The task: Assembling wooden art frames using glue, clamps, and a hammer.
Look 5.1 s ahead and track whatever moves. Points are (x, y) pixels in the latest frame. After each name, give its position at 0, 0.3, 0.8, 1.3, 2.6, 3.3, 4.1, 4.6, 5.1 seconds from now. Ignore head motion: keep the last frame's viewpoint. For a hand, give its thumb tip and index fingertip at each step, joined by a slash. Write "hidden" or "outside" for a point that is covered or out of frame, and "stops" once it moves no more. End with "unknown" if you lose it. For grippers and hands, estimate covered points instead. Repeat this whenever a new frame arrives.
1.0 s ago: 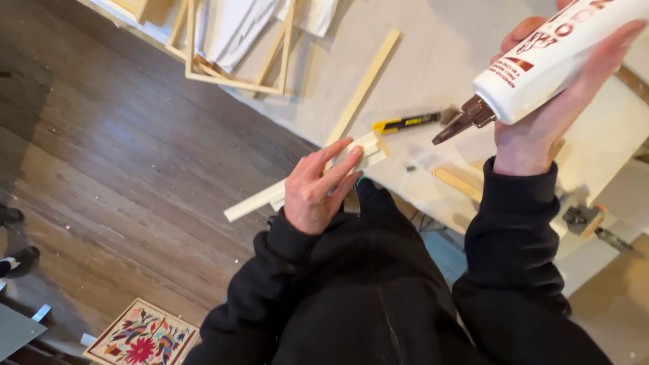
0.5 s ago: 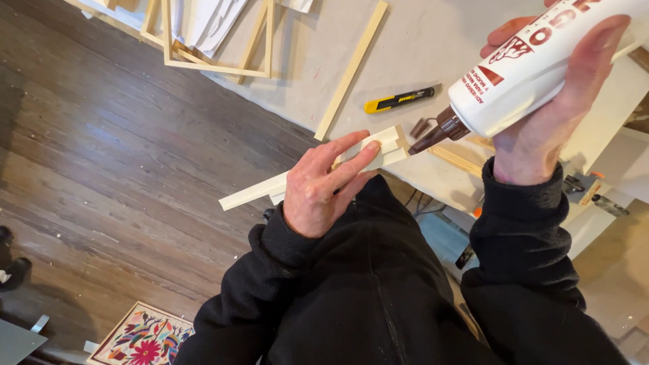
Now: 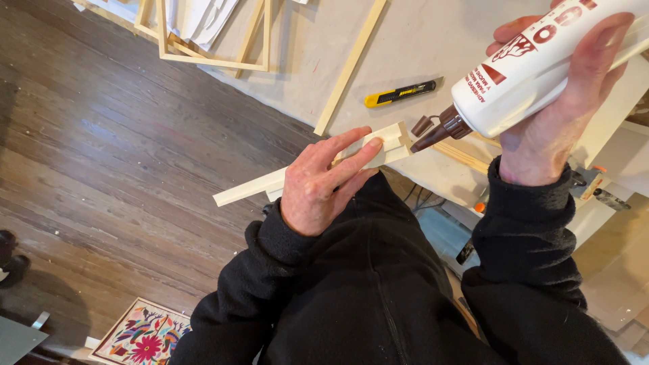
white glue bottle with brown nozzle: (535, 63) (536, 68) (538, 69) (535, 73) outside outside hidden hidden hidden
bundle of pale wooden frame strips: (320, 169) (320, 171) (320, 170) (320, 172) (311, 179) (317, 174) (320, 183) (320, 191) (324, 189)
left hand: (369, 176)/(378, 141) (370, 178)/(379, 143) (370, 178)/(379, 142) (371, 180)/(379, 145) (361, 180)/(367, 147) (361, 178)/(365, 142) (360, 206)/(374, 172) (362, 216)/(379, 182) (366, 215)/(384, 182)
right hand: (591, 65)/(559, 29) (584, 59)/(567, 25) (577, 64)/(575, 33) (568, 68)/(565, 30) (487, 16)/outside (432, 70)/(415, 58) (451, 219)/(419, 204) (452, 191)/(425, 175) (459, 212)/(428, 186)

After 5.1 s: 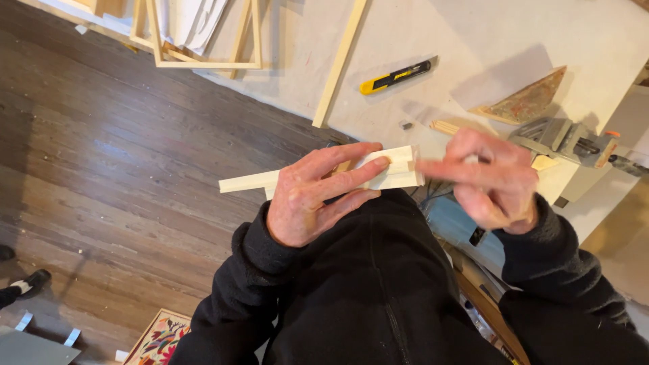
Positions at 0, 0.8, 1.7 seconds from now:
left hand: (373, 198)/(386, 162) (372, 182)/(382, 146) (369, 186)/(382, 148)
right hand: (465, 183)/(430, 161) (437, 209)/(412, 160) (468, 198)/(435, 146)

